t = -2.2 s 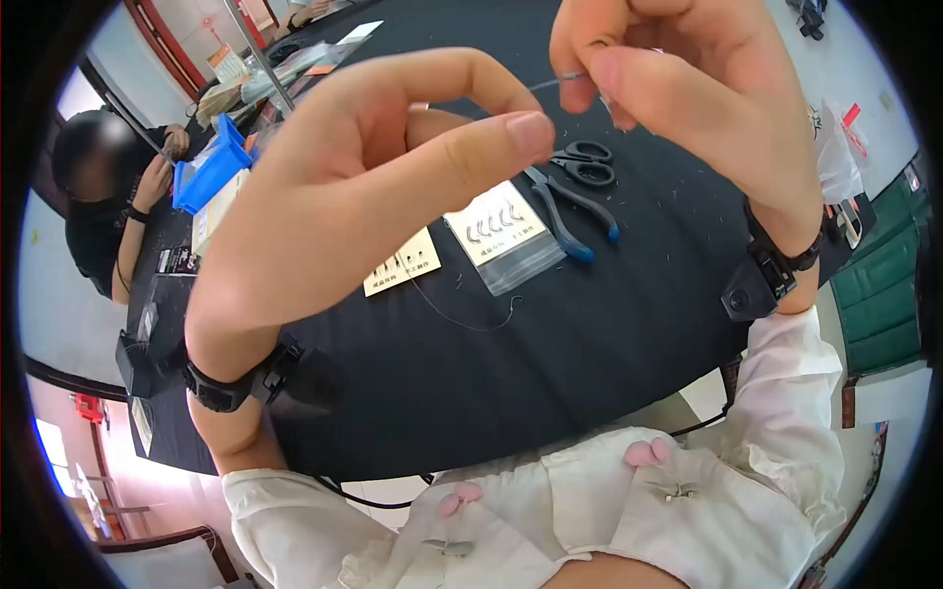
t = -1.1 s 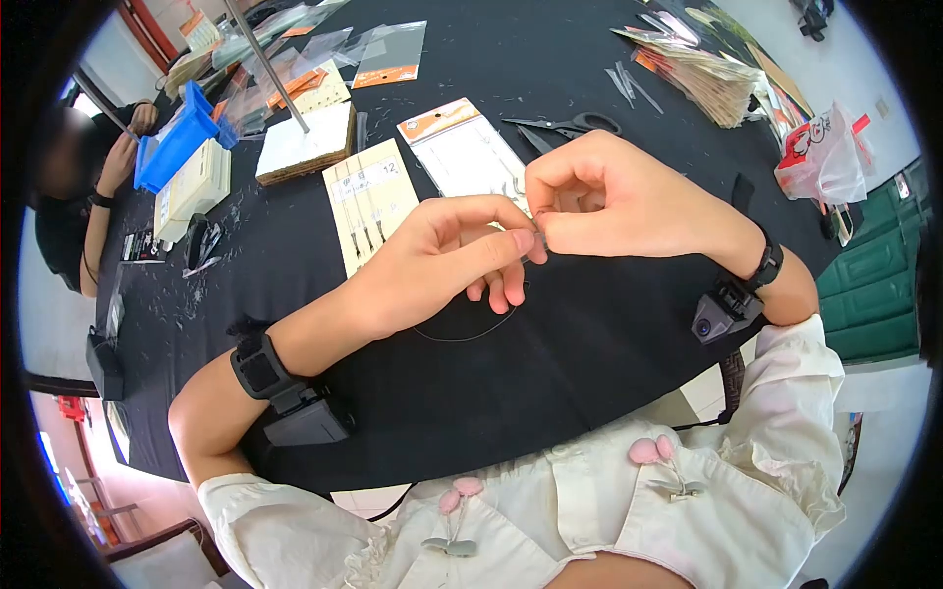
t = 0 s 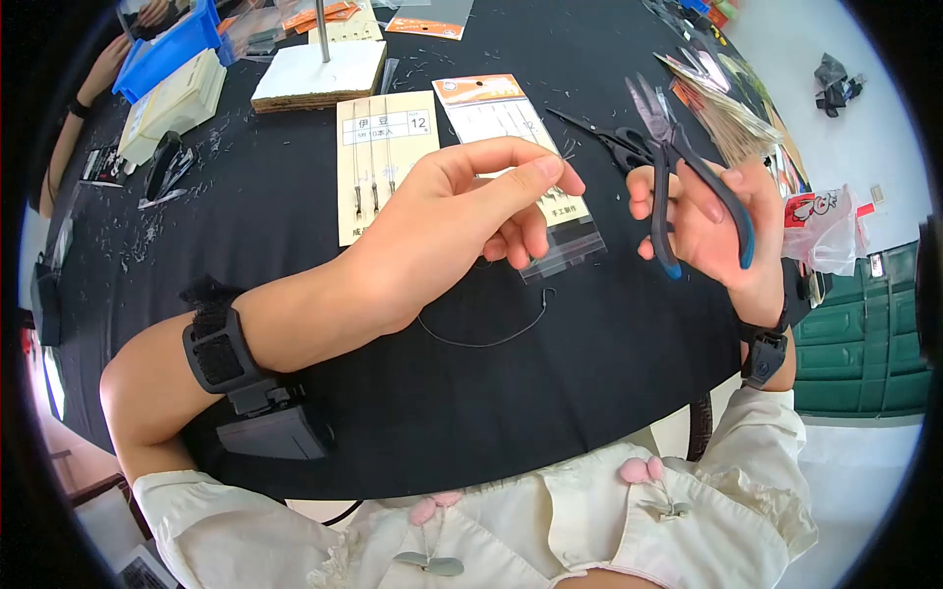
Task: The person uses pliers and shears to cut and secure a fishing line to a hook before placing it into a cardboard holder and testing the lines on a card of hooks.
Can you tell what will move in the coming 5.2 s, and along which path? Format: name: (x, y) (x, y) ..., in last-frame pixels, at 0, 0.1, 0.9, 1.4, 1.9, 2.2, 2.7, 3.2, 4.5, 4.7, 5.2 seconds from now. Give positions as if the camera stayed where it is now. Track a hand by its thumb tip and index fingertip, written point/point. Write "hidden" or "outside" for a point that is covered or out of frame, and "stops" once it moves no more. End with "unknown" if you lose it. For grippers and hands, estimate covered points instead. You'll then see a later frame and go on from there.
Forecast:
blue-handled pliers: (679, 165) (674, 170) (619, 207) (624, 213) (620, 214) (622, 217) (621, 222) stops
fishing hook with line: (567, 158) (570, 157) (570, 163) (566, 157) (561, 161) (562, 165) (562, 170) (562, 178) (564, 186) stops
left hand: (558, 164)/(571, 195) (557, 162)/(575, 195) (571, 173)/(583, 208) (558, 165)/(569, 188) (552, 174)/(557, 175) (551, 172)/(559, 174) (550, 185)/(557, 181) (549, 196)/(556, 196) (556, 195)/(560, 196) stops
right hand: (736, 154)/(716, 216) (735, 184)/(699, 242) (636, 265)/(645, 244) (657, 249)/(645, 257) (652, 254)/(648, 258) (652, 260)/(655, 258) (651, 267)/(650, 262) (635, 254)/(635, 270) (645, 235)/(633, 280) (646, 232)/(631, 280) unknown

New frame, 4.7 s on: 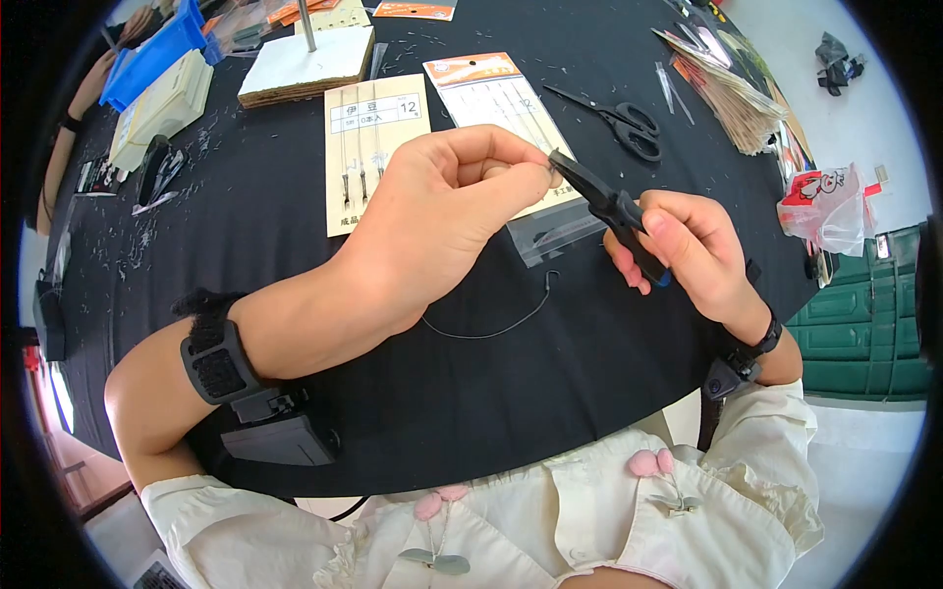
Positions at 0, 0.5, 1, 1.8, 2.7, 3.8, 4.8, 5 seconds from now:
blue-handled pliers: (619, 215) (619, 208) (620, 202) (624, 168) (616, 170) stops
fishing hook with line: (554, 168) (553, 168) (549, 145) (569, 157) (602, 242) (593, 256) (597, 242) (597, 242)
left hand: (544, 177)/(553, 180) (544, 179)/(551, 179) (541, 166)/(545, 169) (554, 169)/(558, 173) (580, 261)/(585, 242) (573, 264)/(579, 254) (564, 252)/(567, 243) (565, 251)/(565, 245)

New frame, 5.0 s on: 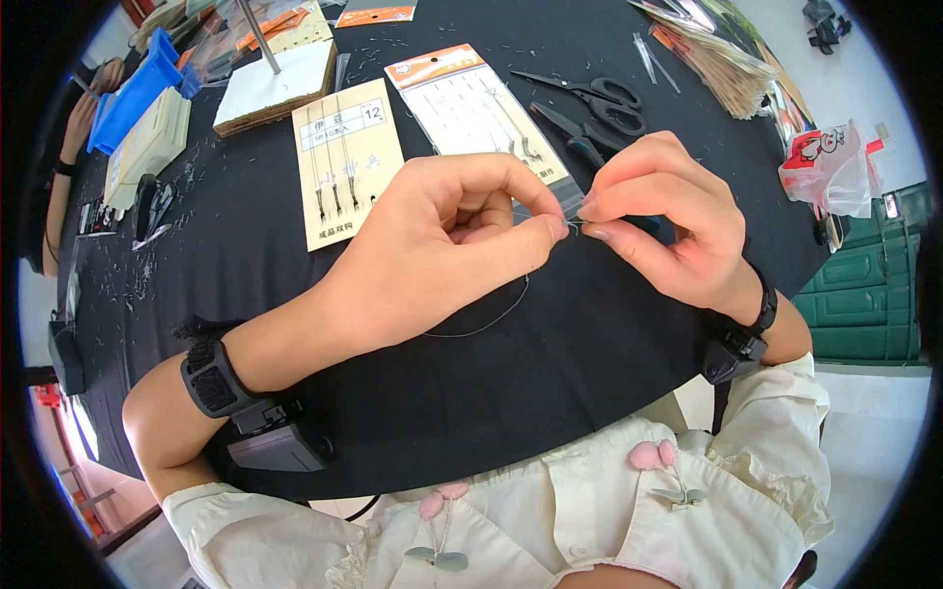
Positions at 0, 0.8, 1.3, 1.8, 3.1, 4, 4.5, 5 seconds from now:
black scissors: (595, 96) (603, 101) (662, 170) (610, 160) (615, 167) (617, 126) stops
fishing hook with line: (573, 224) (558, 178) (528, 133) (527, 136) (529, 144) (566, 165) (557, 166) (544, 275)
fishing hook with line: (528, 278) (528, 278) (528, 278) (528, 278) (528, 278) (528, 278) (531, 257) (583, 234)
left hand: (540, 237)/(541, 230) (529, 198)/(530, 190) (512, 157)/(522, 153) (508, 162)/(523, 148) (513, 171)/(518, 160) (545, 192)/(549, 192) (541, 193)/(544, 195) (547, 243)/(549, 236)
right hand: (589, 236)/(593, 217) (626, 125)/(626, 96) (614, 229)/(649, 166) (613, 188)/(641, 144) (624, 194)/(640, 162) (652, 113)/(657, 103) (555, 267)/(550, 248) (607, 233)/(604, 227)

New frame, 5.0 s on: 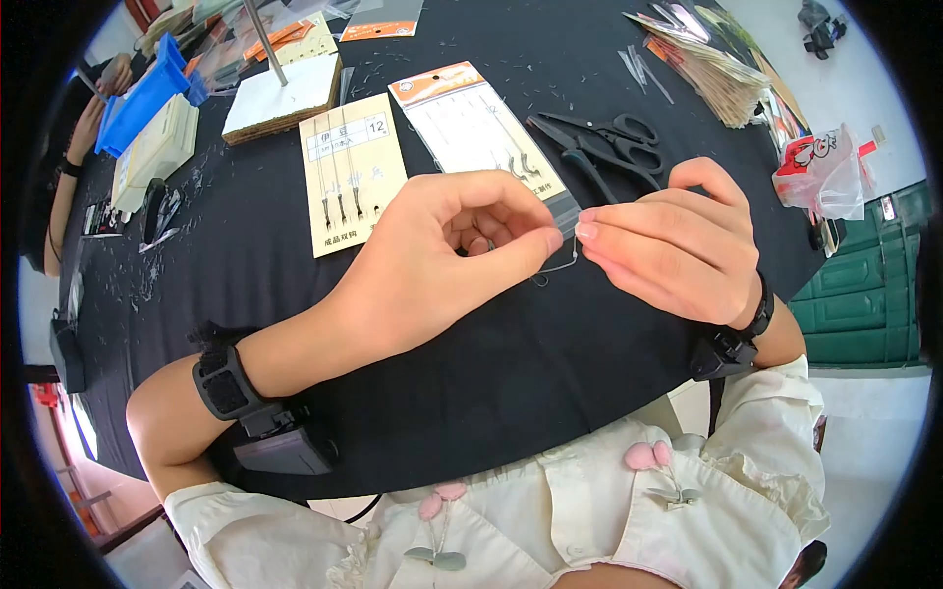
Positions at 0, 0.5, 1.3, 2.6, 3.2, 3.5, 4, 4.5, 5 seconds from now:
blue-handled pliers: (588, 156) (588, 156) (588, 156) (588, 156) (588, 156) (588, 156) (589, 165) (614, 168) (610, 183)
fishing hook with line: (575, 240) (576, 235) (571, 250) (571, 248) (557, 237) (533, 183) (527, 168) stops
left hand: (542, 250)/(544, 242) (539, 257)/(547, 249) (546, 275)/(547, 263) (537, 261)/(548, 251) (537, 254)/(537, 244) (522, 195)/(523, 199) (518, 183)/(519, 186) (512, 178)/(517, 178) (519, 187)/(519, 180)
right hand: (599, 239)/(595, 233) (596, 248)/(602, 223) (578, 254)/(584, 241) (584, 253)/(591, 239) (601, 217)/(607, 204) (623, 180)/(650, 169) (611, 210)/(634, 191) (666, 229)/(644, 219) (641, 255)/(646, 222)

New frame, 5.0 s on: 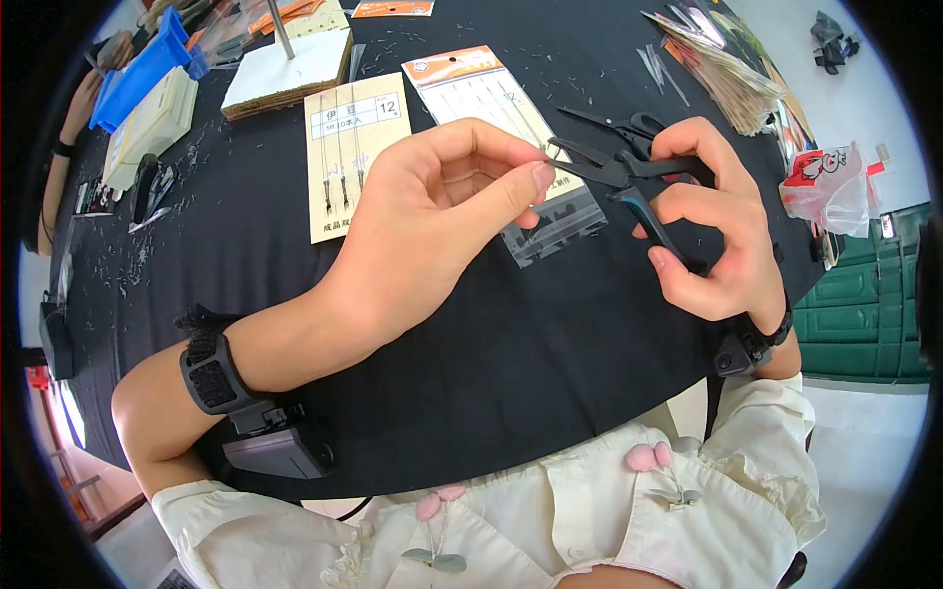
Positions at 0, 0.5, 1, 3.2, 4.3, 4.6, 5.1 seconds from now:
blue-handled pliers: (635, 181) (629, 192) (625, 193) hidden (589, 206) stops
fishing hook with line: (551, 152) (551, 147) (546, 151) (534, 158) (530, 158) (530, 158) (528, 168)
left hand: (545, 178)/(543, 170) (542, 175)/(540, 167) (537, 173)/(537, 166) (534, 185)/(534, 171) (526, 192)/(524, 181) (522, 198)/(521, 182) (514, 200)/(515, 182)
right hand: (659, 257)/(668, 224) (674, 245)/(676, 227) (675, 227)/(655, 240) unknown

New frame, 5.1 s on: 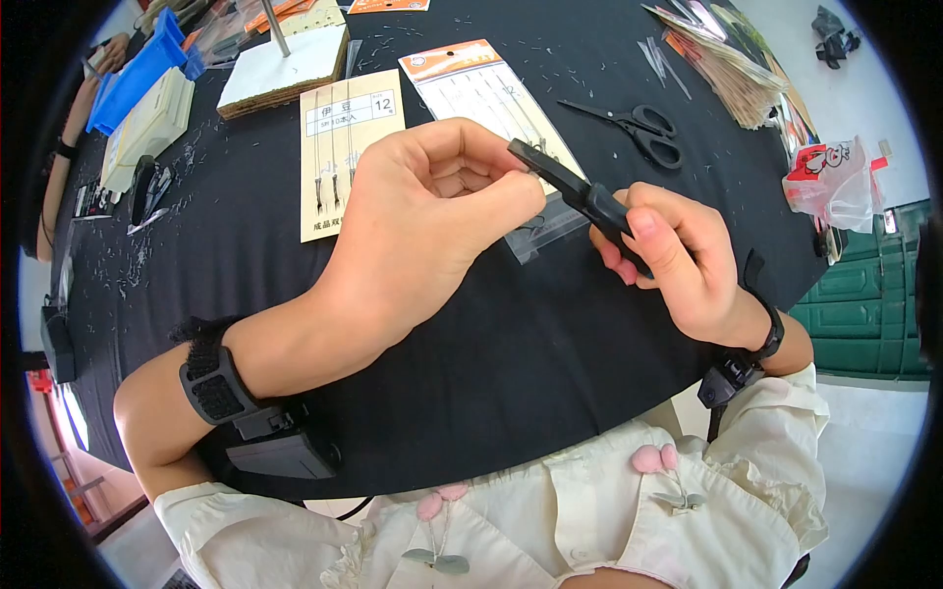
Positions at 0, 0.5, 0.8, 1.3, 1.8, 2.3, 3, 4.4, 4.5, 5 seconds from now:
blue-handled pliers: (595, 205) (598, 206) (599, 206) (601, 206) (602, 190) (590, 153) stops
fishing hook with line: (530, 162) (532, 162) (531, 163) (532, 163) (532, 152) (560, 167) (592, 227) (592, 223) (592, 224) (579, 205)
left hand: (517, 194)/(517, 177) (519, 195)/(522, 180) (519, 195)/(521, 181) (520, 194)/(521, 182) (521, 179)/(521, 168) (551, 190)/(551, 179) (569, 237)/(569, 215) (567, 239)/(574, 225) (571, 236)/(573, 226) (567, 222)/(567, 211)
right hand: (622, 213)/(624, 260) (629, 206)/(627, 266) (633, 203)/(626, 269) (634, 192)/(624, 269) (625, 249)/(636, 244) (623, 180)/(626, 156) (604, 231)/(606, 217) (607, 231)/(610, 220) (608, 228)/(609, 219) (655, 137)/(647, 101)

